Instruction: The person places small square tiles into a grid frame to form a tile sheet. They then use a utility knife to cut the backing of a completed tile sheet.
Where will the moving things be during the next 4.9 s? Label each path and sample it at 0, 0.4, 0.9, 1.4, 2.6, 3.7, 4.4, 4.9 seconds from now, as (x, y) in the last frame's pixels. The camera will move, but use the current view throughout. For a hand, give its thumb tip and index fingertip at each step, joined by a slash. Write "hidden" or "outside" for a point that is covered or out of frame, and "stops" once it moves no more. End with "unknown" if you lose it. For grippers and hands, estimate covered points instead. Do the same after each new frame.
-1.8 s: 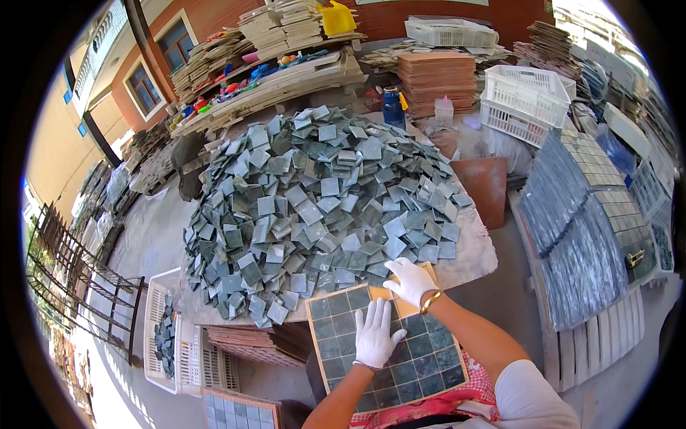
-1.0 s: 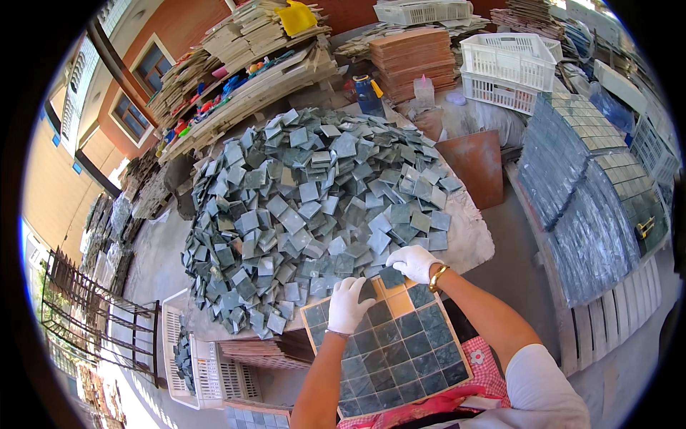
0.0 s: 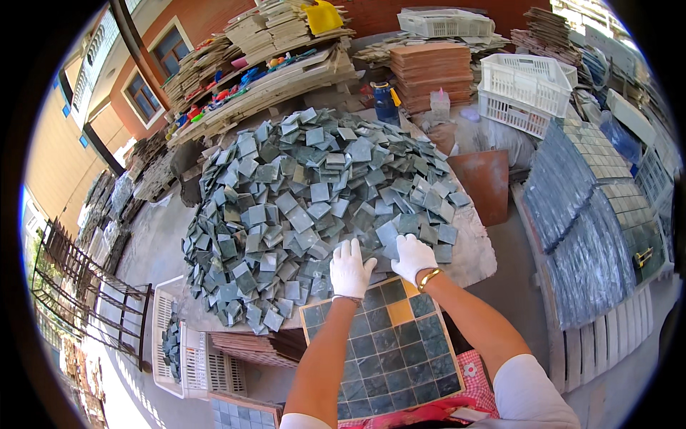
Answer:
small green square tile: hidden (359, 254) (402, 318) (404, 309) (407, 316) (402, 311) stops
small green square tile: (394, 249) (417, 272) (416, 280) stops
left hand: (370, 259)/(358, 246) (368, 259)/(366, 251) (398, 311)/(396, 300) (404, 323)/(395, 296) (382, 331)/(370, 313) (424, 356)/(415, 327) (411, 371)/(399, 343) (290, 373)/(293, 359)
right hand: (397, 258)/(403, 247) (420, 262)/(415, 261) (425, 286)/(418, 274) (425, 290)/(416, 281) (418, 333)/(415, 319) (419, 299)/(412, 274) (403, 300)/(406, 267) (327, 414)/(310, 385)

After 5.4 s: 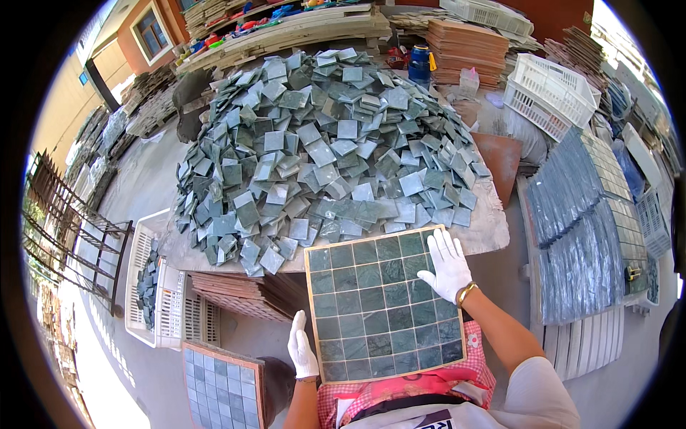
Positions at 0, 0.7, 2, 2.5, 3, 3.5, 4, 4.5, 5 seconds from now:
left hand: (298, 328)/(298, 313) (294, 329)/(302, 314) (363, 366)/(339, 339) (391, 367)/(380, 334) (342, 376)/(315, 346) (289, 364)/(293, 351) (272, 335)/(270, 327) (270, 311)/(252, 299) (250, 327)/(247, 321)
right hand: (420, 273)/(433, 236) (292, 299)/(298, 260) (441, 310)/(454, 278) (391, 370)/(387, 339) (437, 350)/(447, 316) (330, 389)/(312, 362) (410, 264)/(418, 230) (442, 306)/(452, 273) (441, 307)/(451, 275)

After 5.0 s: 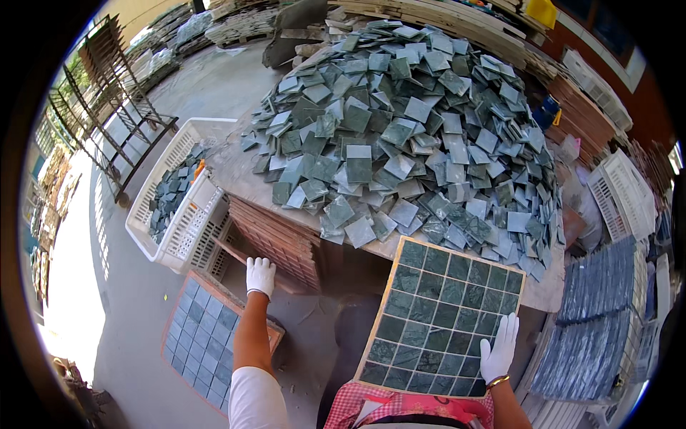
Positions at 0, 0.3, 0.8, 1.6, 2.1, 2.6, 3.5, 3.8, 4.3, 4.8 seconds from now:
yellow grid frame with green tiles: (444, 321) (443, 327) (455, 334) stops
orange grid tray: (255, 266) (275, 279) (253, 355) outside (267, 418) (260, 415) (275, 415) (285, 415) (285, 407) (283, 395)
left hand: (271, 281)/(270, 273) (239, 261)/(236, 263) (216, 417)/(212, 394) unknown
right hand: (483, 342)/(506, 317) (481, 342)/(504, 318) (348, 371)/(290, 353) outside outside outside outside outside outside outside

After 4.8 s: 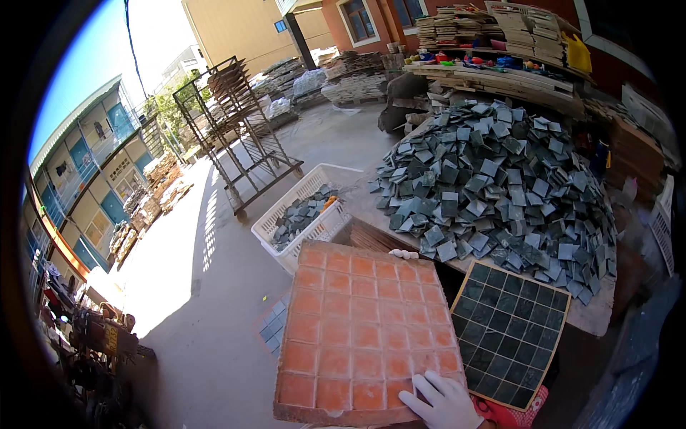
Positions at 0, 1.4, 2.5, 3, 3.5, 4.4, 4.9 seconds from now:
orange grid tray: (368, 327) (502, 328) stops

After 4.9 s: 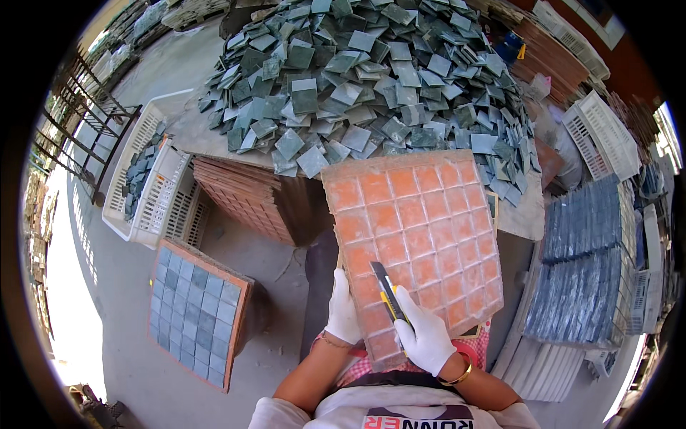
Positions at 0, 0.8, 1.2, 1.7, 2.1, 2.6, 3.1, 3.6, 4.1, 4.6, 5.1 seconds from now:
yellow and black utility knife: (390, 297) (413, 291) (411, 296) (464, 303) (482, 301) (424, 284) (398, 261) (395, 269) (455, 275) (435, 314) (419, 333)
left hand: (338, 269)/(373, 260) (328, 266)/(347, 249) (362, 280)/(362, 265) (339, 268)/(331, 269) (368, 304)/(355, 271) (304, 288)/(295, 268) (351, 288)/(337, 257) (356, 271)/(337, 239) (367, 240)/(367, 239) (283, 260)/(272, 255) (341, 298)/(346, 277)
right hand: (399, 326)/(401, 286) (408, 322)/(413, 284) (415, 319)/(421, 284) (470, 324)/(477, 291) (492, 326)/(497, 290) (433, 307)/(432, 269) (404, 285)/(408, 249) (400, 287)/(405, 253) (456, 292)/(463, 261) (444, 337)/(445, 306) (428, 357)/(428, 325)

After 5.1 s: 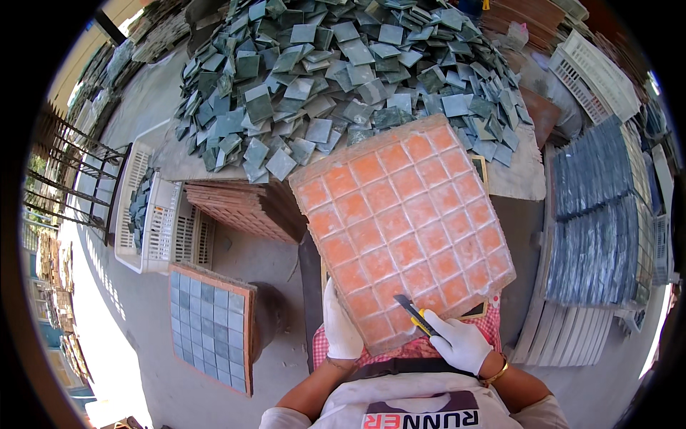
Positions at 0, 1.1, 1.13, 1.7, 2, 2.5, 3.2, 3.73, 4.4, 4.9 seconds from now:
yellow and black utility knife: (419, 319) (410, 321) (411, 321) (409, 324) (410, 320) (411, 327) (432, 316) (433, 311) (498, 288) (482, 299)
left hand: (329, 294)/(335, 271) (326, 293)/(349, 274) (326, 293)/(349, 274) (322, 291)/(348, 273) (322, 293)/(348, 274) (323, 293)/(349, 275) (373, 316)/(368, 307) (380, 319)/(379, 319) (288, 305)/(287, 279) (291, 288)/(280, 271)
right hand: (432, 342)/(427, 308) (424, 345)/(418, 315) (424, 345)/(417, 315) (424, 345)/(416, 316) (424, 343)/(418, 313) (426, 349)/(416, 320) (443, 340)/(441, 307) (442, 334)/(440, 302) (499, 304)/(505, 274) (487, 322)/(496, 289)

